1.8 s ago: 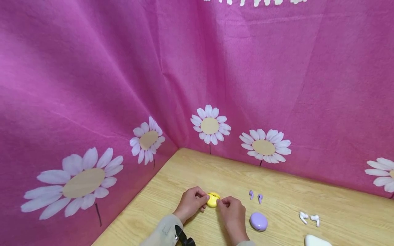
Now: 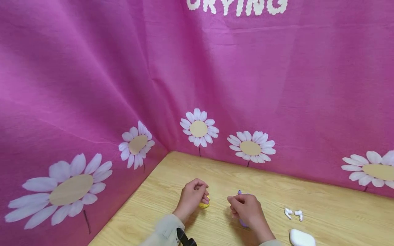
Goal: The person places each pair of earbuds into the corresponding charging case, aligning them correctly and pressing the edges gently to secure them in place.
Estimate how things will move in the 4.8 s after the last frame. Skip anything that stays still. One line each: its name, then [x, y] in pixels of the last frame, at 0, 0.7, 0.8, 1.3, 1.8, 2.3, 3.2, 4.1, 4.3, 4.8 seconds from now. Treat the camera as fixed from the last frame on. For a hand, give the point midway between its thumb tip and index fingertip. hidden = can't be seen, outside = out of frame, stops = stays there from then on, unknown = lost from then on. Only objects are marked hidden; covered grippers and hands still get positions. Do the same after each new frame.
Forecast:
purple round charging case: [243, 223] [243, 223] [243, 223] [247, 219] [247, 218] [245, 213] [245, 209] stops
left hand: [209, 184] [240, 201] [239, 202] [239, 207] [241, 209] [242, 204] stops
right hand: [229, 197] [253, 209] [254, 210] [252, 214] [251, 215] [248, 208] [249, 203] stops

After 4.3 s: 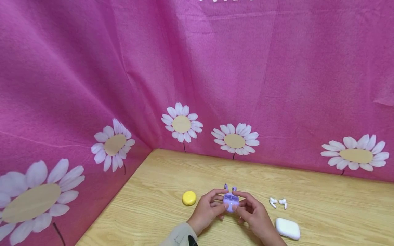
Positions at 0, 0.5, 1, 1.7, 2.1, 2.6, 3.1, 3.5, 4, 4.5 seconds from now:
right hand: [233, 196] [234, 197] [234, 197] [240, 192] [246, 188] [244, 185] [239, 184] [236, 183] [235, 186] [237, 189]

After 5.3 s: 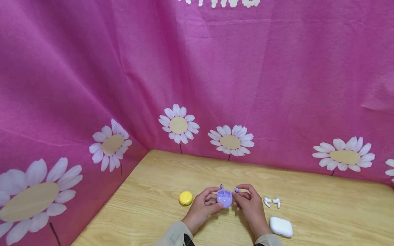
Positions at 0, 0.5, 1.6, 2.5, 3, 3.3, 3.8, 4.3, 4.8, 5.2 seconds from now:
purple earbud: [236, 190] [238, 189] [234, 189] [229, 195] stops

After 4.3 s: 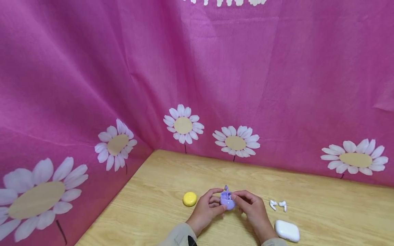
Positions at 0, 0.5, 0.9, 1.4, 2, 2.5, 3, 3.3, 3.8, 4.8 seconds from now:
purple round charging case: [228, 201] [227, 200] [228, 199] [227, 200] [227, 200] [227, 199] [227, 200] [226, 200] [227, 199] [222, 192]
purple earbud: [231, 196] [231, 195] [232, 195] [231, 195] [230, 194] [231, 195] [231, 196] [230, 196] [231, 195] [225, 189]

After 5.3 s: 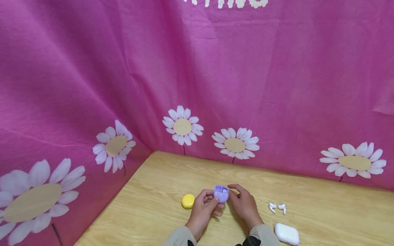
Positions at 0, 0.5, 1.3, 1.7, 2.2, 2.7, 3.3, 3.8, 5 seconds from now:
purple round charging case: [221, 194] [222, 195] [223, 196] [223, 195] [223, 196] [224, 198] stops
left hand: [220, 192] [221, 192] [222, 194] [222, 193] [222, 194] [223, 196] [225, 199] stops
right hand: [229, 186] [227, 186] [230, 191] [230, 192] [231, 188] [234, 183] [237, 185] [237, 184] [232, 186]

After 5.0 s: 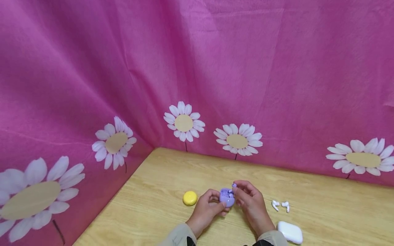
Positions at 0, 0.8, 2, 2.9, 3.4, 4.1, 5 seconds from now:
purple earbud: [235, 187] [232, 188] [225, 193] stops
right hand: [234, 184] [233, 184] [227, 188] [229, 189] [227, 188] [227, 189] [232, 184]

